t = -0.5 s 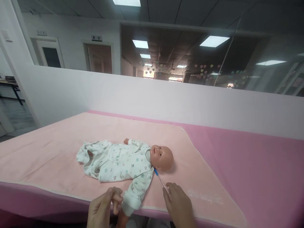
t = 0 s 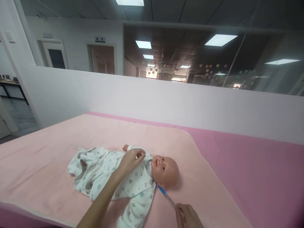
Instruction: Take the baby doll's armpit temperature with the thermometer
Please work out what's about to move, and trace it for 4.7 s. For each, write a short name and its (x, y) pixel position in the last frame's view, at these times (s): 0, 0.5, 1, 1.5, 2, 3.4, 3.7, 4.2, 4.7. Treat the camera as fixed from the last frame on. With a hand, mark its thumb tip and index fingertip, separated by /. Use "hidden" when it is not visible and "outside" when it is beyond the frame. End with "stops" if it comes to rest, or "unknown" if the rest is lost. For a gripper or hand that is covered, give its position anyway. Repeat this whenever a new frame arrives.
thermometer with blue end: (162, 185) (160, 166) hidden hidden hidden hidden hidden hidden hidden
left hand: (145, 155)/(145, 157) (140, 161)/(141, 163) (139, 157)/(138, 160) (136, 146)/(140, 142) (141, 152)/(139, 152) stops

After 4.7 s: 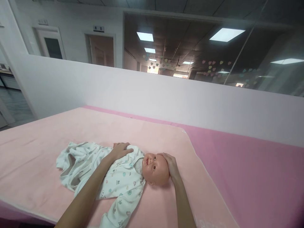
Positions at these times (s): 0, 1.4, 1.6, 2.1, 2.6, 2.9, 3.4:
left hand: (133, 149)/(130, 147) (128, 146)/(129, 147) (127, 145)/(128, 143) (128, 145)/(131, 145) (127, 146)/(130, 146) (128, 148)/(130, 147) (130, 153)/(131, 155)
right hand: (162, 152)/(158, 155) (162, 150)/(161, 150) (146, 150)/(145, 152) (140, 154)/(138, 157) (135, 152)/(134, 153) (134, 151)/(134, 152) (157, 150)/(155, 154)

